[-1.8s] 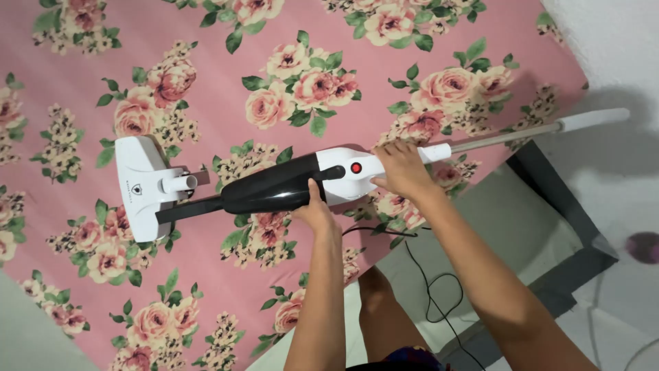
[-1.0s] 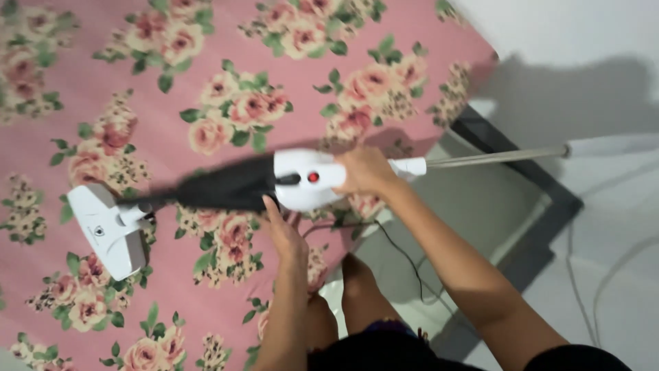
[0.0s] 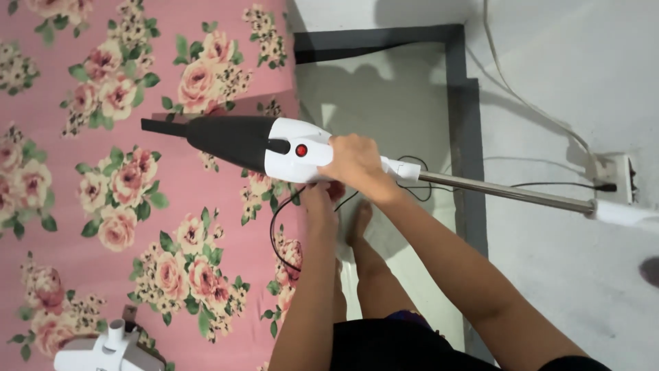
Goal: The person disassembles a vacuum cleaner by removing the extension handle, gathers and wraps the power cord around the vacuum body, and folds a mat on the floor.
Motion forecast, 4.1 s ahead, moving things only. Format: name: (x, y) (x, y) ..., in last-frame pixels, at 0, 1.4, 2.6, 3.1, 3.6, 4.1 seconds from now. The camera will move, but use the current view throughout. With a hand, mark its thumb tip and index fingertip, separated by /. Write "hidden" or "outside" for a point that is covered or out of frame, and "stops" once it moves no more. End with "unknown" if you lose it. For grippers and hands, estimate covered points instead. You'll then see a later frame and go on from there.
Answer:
black and white vacuum cleaner: (270, 146) (369, 99) (318, 123) (267, 131) (238, 144) (236, 141)
metal extension handle with white grip: (561, 203) (582, 251) (562, 239) (506, 271) (502, 237) (490, 254)
black power cord: (283, 211) (325, 226) (427, 179) (420, 170) (415, 182) (412, 183)
left hand: (328, 183)/(326, 170) (297, 248)/(284, 238) (339, 144)/(340, 144) (309, 144)/(299, 145) (289, 146)/(287, 151) (287, 144)/(286, 146)
right hand: (323, 165)/(332, 152) (403, 137)/(416, 129) (353, 166)/(369, 151) (391, 180)/(404, 178) (362, 193)/(382, 206) (355, 196)/(379, 211)

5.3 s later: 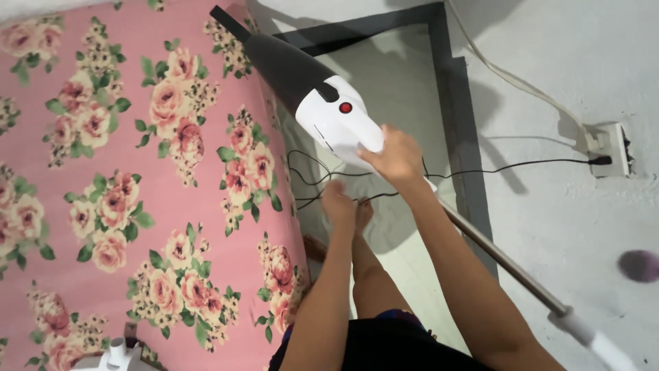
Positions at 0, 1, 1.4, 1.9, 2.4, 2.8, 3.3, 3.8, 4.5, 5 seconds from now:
black and white vacuum cleaner: (319, 101) (373, 105) (365, 93) (407, 83) (377, 107) (370, 119) (393, 101) (367, 120) (376, 110) (390, 104)
black power cord: (355, 188) (401, 179) (393, 172) (397, 162) (405, 169) (400, 169) (409, 162) (401, 172) (412, 164) (412, 162)
left hand: (337, 189)/(334, 184) (382, 155)/(382, 157) (389, 148)/(383, 146) (282, 224)/(281, 228) (397, 167)/(393, 169) (336, 171)/(327, 171) (381, 201)/(379, 199) (363, 167)/(348, 173) (413, 146)/(411, 144) (309, 201)/(304, 204)
right hand: (358, 154)/(381, 140) (398, 137)/(395, 136) (388, 133)/(394, 146) (428, 121)/(436, 133) (405, 140)/(405, 148) (407, 145)/(407, 156) (415, 135)/(418, 149) (409, 146)/(407, 158) (409, 141)/(410, 151) (426, 136)/(426, 149)

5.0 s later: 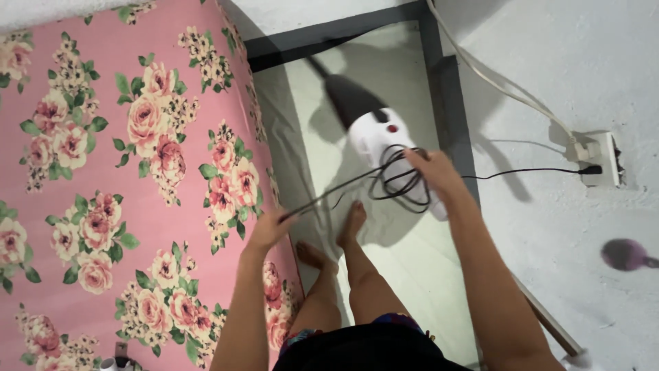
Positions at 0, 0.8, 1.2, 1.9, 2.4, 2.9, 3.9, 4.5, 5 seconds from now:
black and white vacuum cleaner: (372, 122) (353, 149) (400, 122) (352, 157) (411, 122) (378, 139) (353, 161) (354, 138) (353, 124)
black power cord: (396, 179) (390, 196) (415, 176) (384, 202) (422, 175) (395, 188) (371, 199) (374, 176) (372, 152)
left hand: (293, 219)/(289, 222) (375, 182)/(359, 184) (279, 238)/(273, 238) (380, 181)/(363, 182) (288, 241)/(284, 243) (362, 254)/(362, 248) (354, 188)/(351, 186) (360, 178)/(359, 147) (366, 157)/(358, 133)
right hand: (409, 155)/(410, 167) (396, 165)/(398, 186) (423, 155)/(427, 161) (386, 181)/(390, 196) (428, 160)/(432, 162) (399, 175)/(404, 184) (369, 193)/(379, 201) (372, 166)/(379, 173) (371, 151)/(379, 153)

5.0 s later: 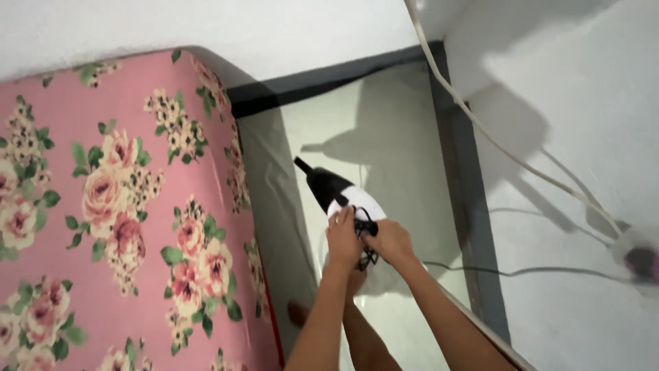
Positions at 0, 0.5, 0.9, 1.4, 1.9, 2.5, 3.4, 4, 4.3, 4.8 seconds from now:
black and white vacuum cleaner: (344, 199) (342, 183) (330, 169) (317, 150) (308, 132) (305, 129) (434, 137) (459, 123) (462, 108) (471, 97)
metal extension handle with white grip: (502, 346) (502, 346) (502, 346) hidden hidden (445, 250) hidden hidden hidden hidden
black power cord: (366, 237) (359, 217) (348, 202) (334, 181) (325, 167) (322, 166) (428, 176) (454, 161) (457, 145) (465, 132)
left hand: (359, 237)/(350, 208) (349, 215)/(350, 191) (342, 198)/(337, 178) (327, 187)/(322, 163) (303, 184)/(298, 165) (304, 187)/(302, 169) (396, 175)/(405, 160) (431, 151)/(437, 134) (436, 147)/(443, 133) (447, 133)/(451, 119)
right hand: (363, 237)/(375, 238) (360, 215)/(368, 218) (348, 198)/(355, 200) (333, 177)/(341, 179) (327, 157)/(334, 161) (324, 157)/(331, 158) (439, 168)/(443, 174) (464, 148)/(466, 155) (469, 136)/(468, 144) (473, 124)/(472, 133)

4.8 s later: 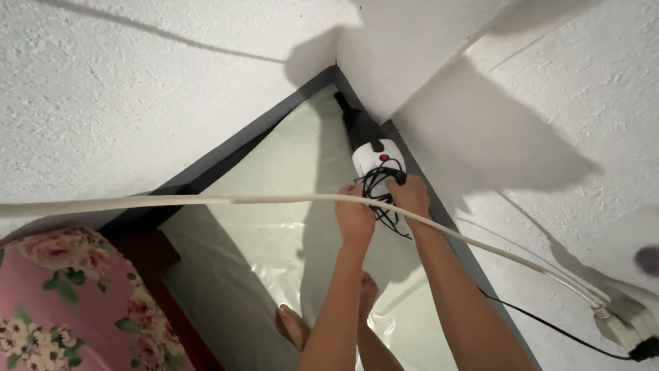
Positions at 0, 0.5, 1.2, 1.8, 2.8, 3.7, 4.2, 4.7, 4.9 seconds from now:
black and white vacuum cleaner: (374, 148) (384, 171) (394, 193) (352, 228) (266, 327) (224, 321) (233, 338) (248, 361) (256, 336)
metal extension handle with white grip: hidden hidden hidden hidden outside (408, 360) outside outside outside
black power cord: (383, 192) (391, 217) (396, 242) (372, 270) (298, 356) (258, 334) (270, 353) outside (297, 355)
left hand: (362, 202)/(361, 185) (366, 224)/(369, 207) (374, 252)/(378, 233) (342, 260)/(342, 242) (284, 360)/(277, 343) (257, 340)/(251, 333) (268, 362)/(258, 350) outside outside
right hand: (387, 182)/(392, 189) (397, 205)/(401, 211) (407, 229)/(415, 227) (376, 266)/(383, 263) (299, 354)/(307, 343) (258, 333)/(265, 325) (268, 349)/(275, 341) (286, 370)/(292, 356) (293, 351)/(300, 339)

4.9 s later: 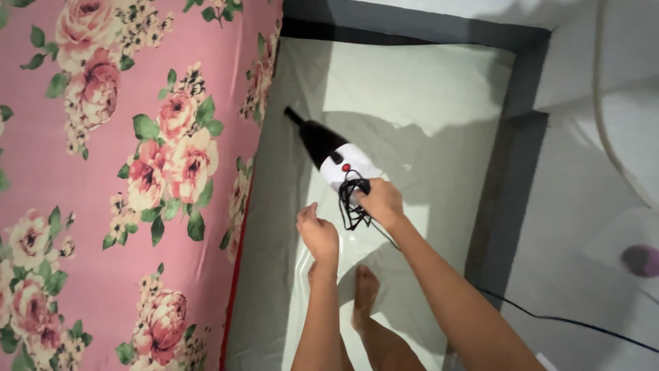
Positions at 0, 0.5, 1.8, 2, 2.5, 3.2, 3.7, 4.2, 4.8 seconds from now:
black and white vacuum cleaner: (336, 158) (328, 137) (377, 259) (380, 264) (421, 266) (495, 281) (529, 242) (526, 257) (494, 343)
black power cord: (353, 201) (342, 180) (368, 307) (368, 309) (399, 308) (471, 317) (499, 276) (495, 288) (455, 370)
left hand: (317, 222)/(316, 205) (316, 219)/(317, 201) (327, 295)/(336, 277) (331, 302)/(342, 285) (362, 301)/(373, 285) (451, 298)/(463, 286) (482, 282)/(494, 269) (485, 291)/(496, 278) (458, 355)/(473, 342)
right hand: (357, 194)/(365, 193) (346, 171)/(352, 171) (376, 302)/(381, 306) (379, 305)/(382, 310) (412, 307)/(413, 312) (486, 322)/(484, 326) (518, 277)/(514, 286) (514, 292)/(509, 299) outside

